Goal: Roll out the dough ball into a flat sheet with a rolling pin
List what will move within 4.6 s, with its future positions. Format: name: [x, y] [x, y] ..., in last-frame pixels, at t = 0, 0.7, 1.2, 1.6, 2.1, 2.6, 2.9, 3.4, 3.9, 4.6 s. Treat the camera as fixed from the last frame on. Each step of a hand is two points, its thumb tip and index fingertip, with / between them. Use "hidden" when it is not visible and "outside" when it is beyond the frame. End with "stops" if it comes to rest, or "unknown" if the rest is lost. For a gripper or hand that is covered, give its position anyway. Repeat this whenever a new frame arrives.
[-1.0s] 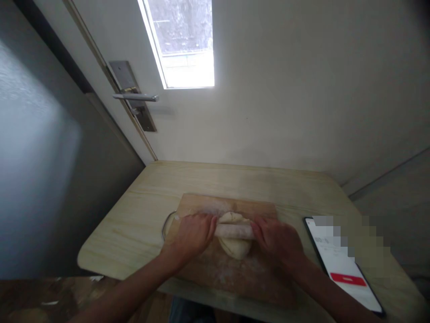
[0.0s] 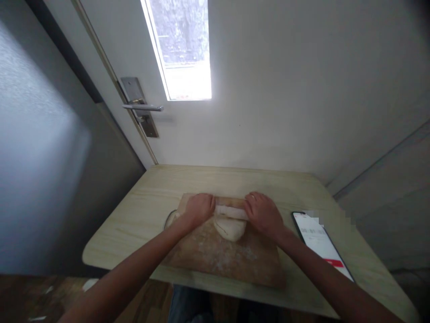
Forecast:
wooden rolling pin: [231, 213] [231, 211] [231, 202] [232, 202] [233, 194] [245, 210] [244, 211] [243, 210] [244, 213] [228, 220]
left hand: [215, 196]/[210, 203] [215, 200]/[217, 189] [219, 189]/[220, 185] [219, 188]/[219, 183] [228, 210]/[220, 207] [228, 205]/[221, 211] [227, 205]/[222, 212] [226, 203]/[223, 212] [222, 197]/[219, 210] [213, 217]/[214, 203]
right hand: [245, 201]/[246, 201] [244, 202]/[240, 189] [243, 190]/[240, 181] [241, 188]/[241, 185] [241, 204]/[244, 207] [246, 213]/[247, 221] [245, 214]/[246, 221] [245, 215]/[246, 222] [245, 216]/[244, 222] [235, 225]/[232, 207]

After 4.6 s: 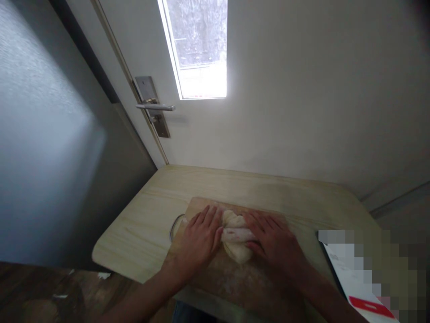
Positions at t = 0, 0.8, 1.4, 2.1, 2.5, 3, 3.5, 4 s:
wooden rolling pin: [239, 235] [235, 212] [237, 226] [236, 220] [235, 214] [263, 199] [291, 220] [275, 226]
pale dough: [236, 239] [240, 238] [239, 242] [240, 245] [240, 242] [239, 234] [243, 248] [247, 255]
left hand: [222, 230]/[223, 213] [219, 193]/[219, 190] [221, 221]/[222, 207] [223, 212]/[223, 199] [227, 211]/[223, 190] [245, 254]/[244, 235] [238, 217]/[236, 213] [259, 256]/[257, 228]
right hand: [246, 242]/[244, 219] [241, 196]/[241, 185] [251, 220]/[250, 212] [249, 212]/[244, 200] [244, 215]/[244, 208] [275, 215]/[276, 210] [308, 240]/[310, 246] [290, 244]/[291, 241]

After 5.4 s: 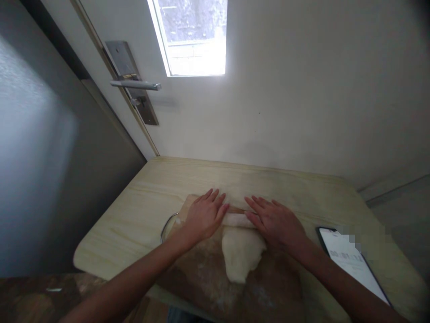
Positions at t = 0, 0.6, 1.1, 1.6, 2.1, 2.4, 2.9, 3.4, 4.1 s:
wooden rolling pin: [237, 220] [242, 218] [247, 267] [245, 253] [237, 243] [234, 233] [239, 245] [236, 236] [242, 239]
left hand: [228, 207]/[226, 196] [224, 208]/[223, 204] [229, 255]/[228, 229] [225, 268]/[223, 256] [223, 247]/[214, 247] [220, 225]/[210, 240] [220, 248]/[213, 247] [220, 224]/[210, 239] [224, 234]/[211, 238]
right hand: [248, 215]/[246, 200] [249, 211]/[253, 216] [266, 255]/[260, 230] [262, 247]/[267, 243] [252, 232]/[254, 224] [247, 216]/[250, 212] [259, 237]/[259, 235] [253, 221]/[255, 227] [266, 233]/[267, 239]

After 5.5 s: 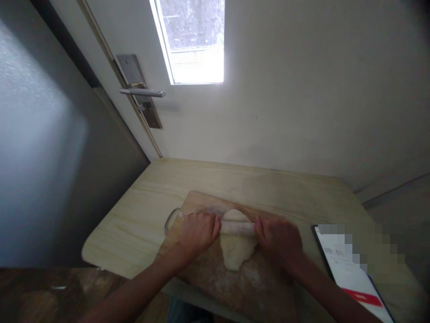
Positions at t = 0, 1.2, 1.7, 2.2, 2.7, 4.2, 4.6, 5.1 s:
wooden rolling pin: [238, 229] [238, 221] [239, 225] [238, 219] [238, 213] [238, 224] [238, 223] [238, 211]
pale dough: [236, 240] [237, 239] [237, 238] [237, 236] [237, 231] [236, 232] [236, 233] [238, 228]
left hand: [218, 218]/[210, 226] [220, 207]/[211, 219] [221, 215]/[213, 223] [221, 207]/[212, 218] [222, 203]/[214, 211] [218, 219]/[213, 222] [219, 214]/[214, 219] [222, 195]/[214, 204]
right hand: [257, 220]/[262, 231] [256, 214]/[261, 223] [260, 218]/[263, 227] [257, 211]/[263, 223] [258, 208]/[262, 216] [260, 221]/[261, 224] [259, 218]/[261, 225] [256, 208]/[258, 214]

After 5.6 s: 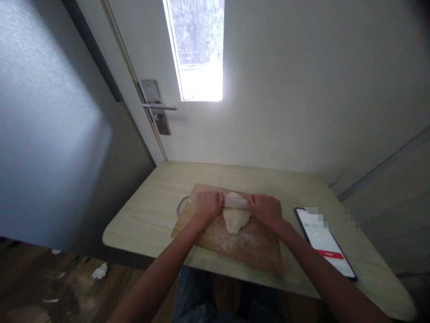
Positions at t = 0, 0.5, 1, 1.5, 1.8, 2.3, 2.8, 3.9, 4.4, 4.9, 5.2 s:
left hand: [221, 194]/[216, 200] [222, 203]/[215, 207] [223, 188]/[215, 199] [222, 189]/[215, 198] [222, 199]/[216, 204] [222, 201]/[216, 207] [221, 191]/[214, 203] [222, 204]/[217, 207] [221, 192]/[213, 203] [221, 187]/[214, 196] [222, 193]/[215, 199]
right hand: [251, 196]/[254, 204] [253, 199]/[257, 210] [249, 193]/[252, 200] [250, 191]/[253, 199] [252, 199]/[255, 207] [252, 202]/[256, 209] [250, 197]/[252, 203] [252, 205]/[252, 207] [250, 196]/[253, 203] [248, 191]/[252, 200] [250, 195]/[254, 204]

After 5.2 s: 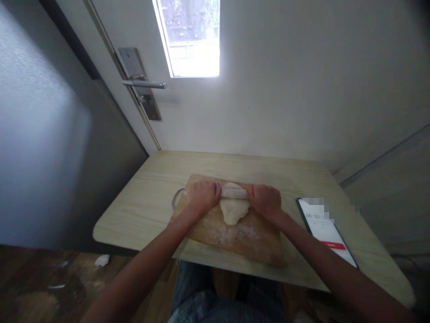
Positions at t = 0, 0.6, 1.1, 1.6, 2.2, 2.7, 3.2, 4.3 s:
left hand: [219, 184]/[212, 191] [219, 196]/[213, 199] [218, 184]/[210, 196] [218, 179]/[211, 189] [218, 192]/[214, 195] [219, 192]/[214, 195] [218, 180]/[210, 191] [219, 196]/[215, 198]
right hand: [250, 186]/[253, 196] [251, 196]/[252, 199] [248, 187]/[252, 196] [246, 188]/[247, 192] [250, 192]/[251, 196] [249, 194]/[251, 196] [247, 183]/[253, 192] [248, 196]/[250, 195]

